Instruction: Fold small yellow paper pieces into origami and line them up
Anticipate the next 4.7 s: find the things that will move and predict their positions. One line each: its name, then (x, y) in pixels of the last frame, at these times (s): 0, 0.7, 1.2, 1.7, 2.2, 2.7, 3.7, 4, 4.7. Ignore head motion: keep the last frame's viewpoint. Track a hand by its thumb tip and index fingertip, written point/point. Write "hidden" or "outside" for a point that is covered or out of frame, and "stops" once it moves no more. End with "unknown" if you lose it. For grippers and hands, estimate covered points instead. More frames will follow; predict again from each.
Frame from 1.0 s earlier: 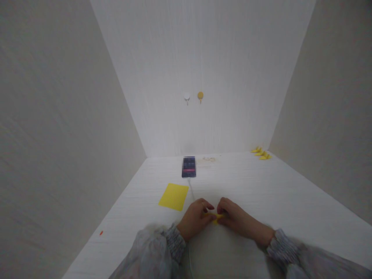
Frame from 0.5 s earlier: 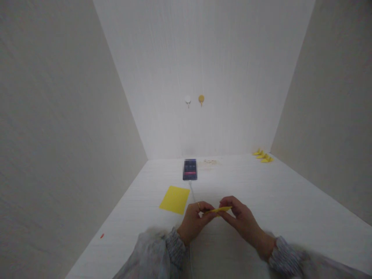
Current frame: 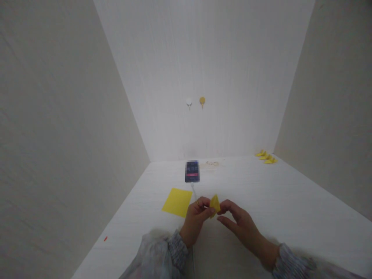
folded yellow origami paper: (214, 205) (213, 209) (213, 219) (217, 229) (217, 227) (217, 230) (217, 227) stops
left hand: (215, 209)/(214, 208) (218, 215)/(215, 210) (211, 209)/(216, 213) (218, 226)/(220, 222) (214, 224)/(218, 225) (214, 228)/(218, 228) (215, 230)/(216, 232) (214, 230)/(215, 232) (214, 228)/(214, 228)
right hand: (220, 216)/(220, 210) (222, 217)/(215, 214) (223, 221)/(218, 221) (220, 229)/(220, 234) (220, 230)/(218, 234) (220, 229)/(219, 234) (220, 225)/(221, 230) (221, 225)/(221, 230) (222, 225)/(221, 226)

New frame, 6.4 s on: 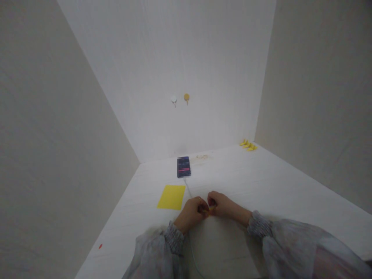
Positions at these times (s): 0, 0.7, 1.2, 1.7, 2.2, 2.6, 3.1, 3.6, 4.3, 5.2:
folded yellow origami paper: (210, 210) (212, 212) (208, 214) (207, 211) (194, 193) (192, 194) (195, 189) stops
left hand: (207, 215)/(208, 211) (205, 216)/(208, 211) (206, 216)/(208, 206) (210, 216)/(209, 205) (198, 193)/(192, 187) (196, 193)/(187, 188) (199, 192)/(194, 188) (199, 192)/(191, 184) stops
right hand: (211, 211)/(211, 207) (217, 212)/(211, 207) (213, 211)/(210, 210) (213, 210)/(213, 209) (200, 192)/(200, 194) (199, 193)/(199, 193) (201, 190)/(202, 189) (201, 191)/(202, 191) (203, 194)/(201, 194) (203, 193)/(199, 192)

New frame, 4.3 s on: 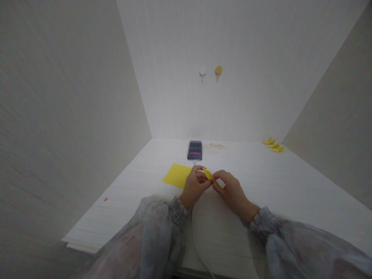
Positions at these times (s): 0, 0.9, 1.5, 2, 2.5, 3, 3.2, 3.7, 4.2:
folded yellow origami paper: (208, 175) (209, 175) (209, 174) (210, 173) (213, 175) (214, 171) (214, 172) (212, 175) (214, 176)
left hand: (214, 181)/(206, 170) (213, 180)/(204, 168) (211, 178)/(203, 167) (212, 179)/(205, 172) (214, 178)/(210, 175) (216, 179)/(212, 174) (214, 178)/(212, 174) (211, 177)/(210, 175) (212, 179)/(211, 178)

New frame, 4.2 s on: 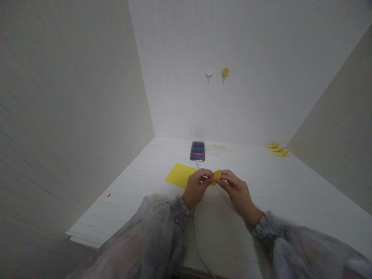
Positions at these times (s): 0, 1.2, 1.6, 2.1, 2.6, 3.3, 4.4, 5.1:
folded yellow origami paper: (217, 177) (213, 182) (213, 185) (211, 178) (211, 180) (211, 178) (215, 178) (215, 180)
left hand: (214, 179)/(213, 178) (215, 179)/(214, 180) (215, 179)/(217, 183) (214, 180)/(212, 177) (214, 181)/(209, 177) (212, 178)/(200, 170) (217, 184)/(211, 175) (216, 183)/(215, 178)
right hand: (219, 181)/(216, 180) (216, 182)/(217, 187) (216, 182)/(216, 186) (214, 184)/(213, 187) (213, 188)/(213, 192) (210, 192)/(210, 194) (218, 181)/(221, 175) (219, 182)/(220, 177)

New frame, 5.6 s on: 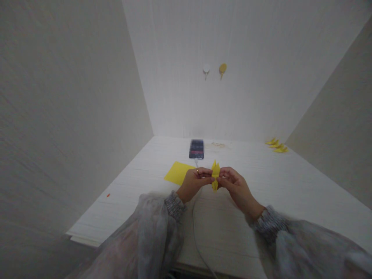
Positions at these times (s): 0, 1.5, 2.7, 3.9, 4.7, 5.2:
left hand: (215, 180)/(213, 174) (215, 181)/(214, 179) (216, 181)/(207, 170) (216, 180)/(206, 169) (215, 177)/(212, 176) (216, 178)/(212, 180)
right hand: (219, 179)/(219, 174) (221, 180)/(220, 179) (218, 178)/(217, 175) (217, 177)/(216, 177) (217, 177)/(216, 178) (213, 182)/(215, 183)

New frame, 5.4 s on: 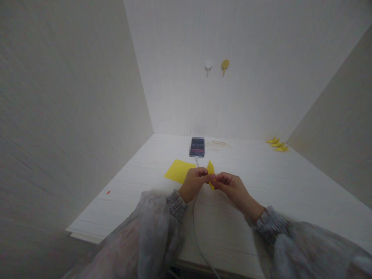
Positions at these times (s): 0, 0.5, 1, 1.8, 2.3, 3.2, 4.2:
folded yellow origami paper: (211, 174) (210, 172) (212, 174) (219, 175) (217, 170) (216, 168) (218, 176)
left hand: (216, 176)/(211, 180) (214, 173)/(210, 178) (216, 177)/(215, 178) (217, 179)/(216, 172) (217, 177)/(215, 176) (215, 171)/(212, 172) (218, 177)/(209, 173)
right hand: (212, 182)/(214, 183) (211, 185)/(211, 189) (217, 178)/(217, 178) (223, 177)/(219, 176) (222, 178)/(219, 177) (219, 174)/(221, 176) (219, 172)/(218, 174)

